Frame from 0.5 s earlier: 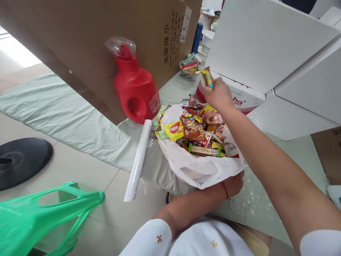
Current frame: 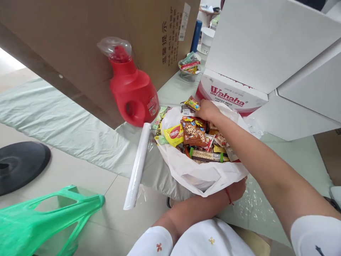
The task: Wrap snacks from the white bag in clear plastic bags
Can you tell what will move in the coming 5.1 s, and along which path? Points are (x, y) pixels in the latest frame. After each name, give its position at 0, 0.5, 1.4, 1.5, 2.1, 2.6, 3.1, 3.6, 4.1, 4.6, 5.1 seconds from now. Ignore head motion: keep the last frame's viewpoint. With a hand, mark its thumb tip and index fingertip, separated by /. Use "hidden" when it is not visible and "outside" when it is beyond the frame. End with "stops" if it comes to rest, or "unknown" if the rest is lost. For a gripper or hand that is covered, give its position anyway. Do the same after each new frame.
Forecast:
yellow and red snack bars: (192, 105) (299, 176) (246, 180) (246, 180) (246, 180) (246, 180) (244, 172) (247, 174) (257, 189) (251, 186) (252, 185)
clear plastic wrap: (255, 203) (255, 203) (255, 203) (283, 203) (288, 196) (280, 188) (275, 181) (279, 187) (296, 206) (286, 206) (289, 202)
right hand: (197, 115)/(200, 108) (288, 188)/(295, 186) (246, 216)/(241, 216) (258, 221)/(252, 221) (289, 212)/(283, 213) (277, 178)/(277, 180) (266, 200)/(260, 199) (264, 199)/(257, 195) (261, 211)/(254, 196) (294, 223)/(282, 207) (270, 197)/(269, 195)

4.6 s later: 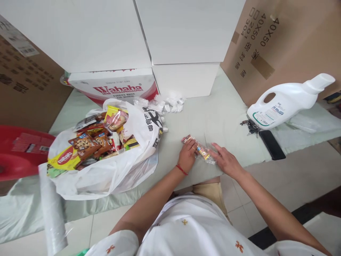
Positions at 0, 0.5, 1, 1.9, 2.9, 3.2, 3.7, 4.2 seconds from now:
yellow and red snack bars: (198, 149) (195, 148) (195, 149) (195, 148) (195, 147) (187, 135) (199, 131) (193, 140)
clear plastic wrap: (202, 151) (196, 148) (195, 149) (195, 148) (195, 147) (186, 136) (199, 130) (192, 140)
left hand: (194, 149)/(200, 144) (196, 154)/(196, 140) (195, 147)/(199, 144) (195, 149)/(199, 144) (199, 159)/(200, 146) (187, 142)/(188, 132) (182, 140)/(185, 135) (196, 146)/(194, 157)
right hand: (219, 157)/(209, 152) (197, 151)/(199, 149) (207, 164)/(197, 154) (197, 161)/(197, 159) (203, 155)/(196, 141) (190, 142)/(187, 134) (200, 134)/(200, 136) (196, 148)/(194, 149)

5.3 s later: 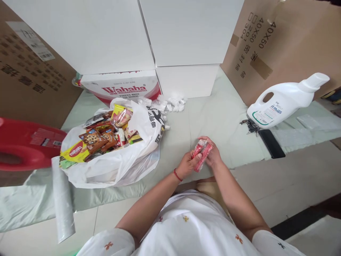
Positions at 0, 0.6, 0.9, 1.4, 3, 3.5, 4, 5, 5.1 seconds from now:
yellow and red snack bars: (201, 154) (194, 145) (193, 151) (190, 150) hidden (218, 85) stops
clear plastic wrap: (201, 153) (194, 144) (193, 149) (190, 150) hidden (218, 85) stops
clear plastic wrap: hidden hidden hidden hidden hidden hidden (159, 103) (185, 157) (185, 159)
left hand: (202, 153)/(201, 160) (189, 145)/(196, 152) (187, 135)/(191, 141) (185, 134)/(189, 140) (170, 163)/(172, 161) (164, 170)/(170, 163) (164, 170)/(169, 164) (182, 155)/(182, 160) (182, 157)/(181, 162)
right hand: (201, 142)/(201, 139) (196, 144)/(190, 146) (197, 143)/(191, 146) (188, 159)/(190, 157) unknown

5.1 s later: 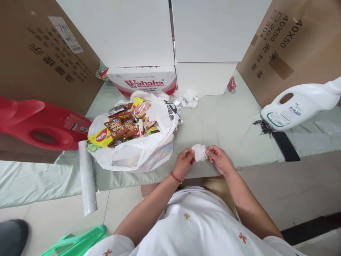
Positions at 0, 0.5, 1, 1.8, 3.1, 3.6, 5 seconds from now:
clear plastic wrap: (199, 152) (201, 153) (207, 154) (211, 149) (208, 149) (206, 156) (210, 158)
left hand: (197, 150)/(194, 155) (197, 151)/(195, 154) (194, 153)/(191, 157) (210, 154)/(207, 156) (195, 140)/(199, 146) (201, 144)/(200, 150) (202, 150)/(203, 151)
right hand: (207, 150)/(208, 152) (206, 153)/(207, 153) (220, 143)/(221, 146) (221, 144)/(217, 149) (219, 156)/(219, 155) (216, 153)/(216, 155) (227, 161)/(224, 161)

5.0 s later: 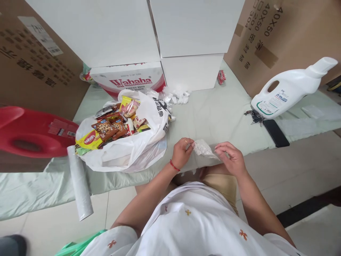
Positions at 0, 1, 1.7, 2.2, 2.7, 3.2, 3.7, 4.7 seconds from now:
clear plastic wrap: (202, 150) (206, 153) (203, 154) (209, 145) (213, 146) (207, 145) (210, 142) (206, 143)
left hand: (194, 143)/(195, 145) (194, 145)/(192, 151) (188, 142)/(189, 149) (189, 145)/(184, 132) (207, 148)/(210, 135) (204, 135)/(200, 136) (201, 138)/(200, 133) (193, 133)/(190, 139)
right hand: (218, 151)/(215, 152) (225, 138)/(224, 141) (220, 141)/(220, 143) (224, 140)/(224, 140) (228, 144)/(228, 144) (225, 135)/(225, 136) stops

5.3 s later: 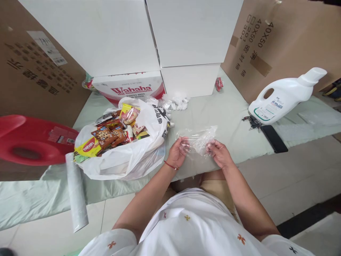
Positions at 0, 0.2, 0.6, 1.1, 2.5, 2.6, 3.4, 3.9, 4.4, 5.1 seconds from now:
clear plastic wrap: (200, 142) (202, 146) (218, 150) (200, 129) (203, 124) (202, 124) (201, 118) (206, 123) (205, 127) (198, 126)
left hand: (183, 137)/(186, 139) (175, 140)/(178, 140) (197, 135)/(202, 139) (183, 120)/(182, 125) (186, 121)/(186, 124) (185, 121)/(185, 123) (180, 121)/(179, 123) (187, 124)/(186, 124) (198, 125)/(196, 120) (190, 125)/(183, 121)
right hand: (209, 145)/(209, 145) (219, 143)/(219, 143) (226, 142)/(227, 144) (214, 122)/(216, 124) (204, 102)/(210, 102) (203, 106)/(207, 105) (194, 139)/(191, 132) (203, 141)/(197, 141) (213, 146)/(209, 147) (209, 121)/(210, 118)

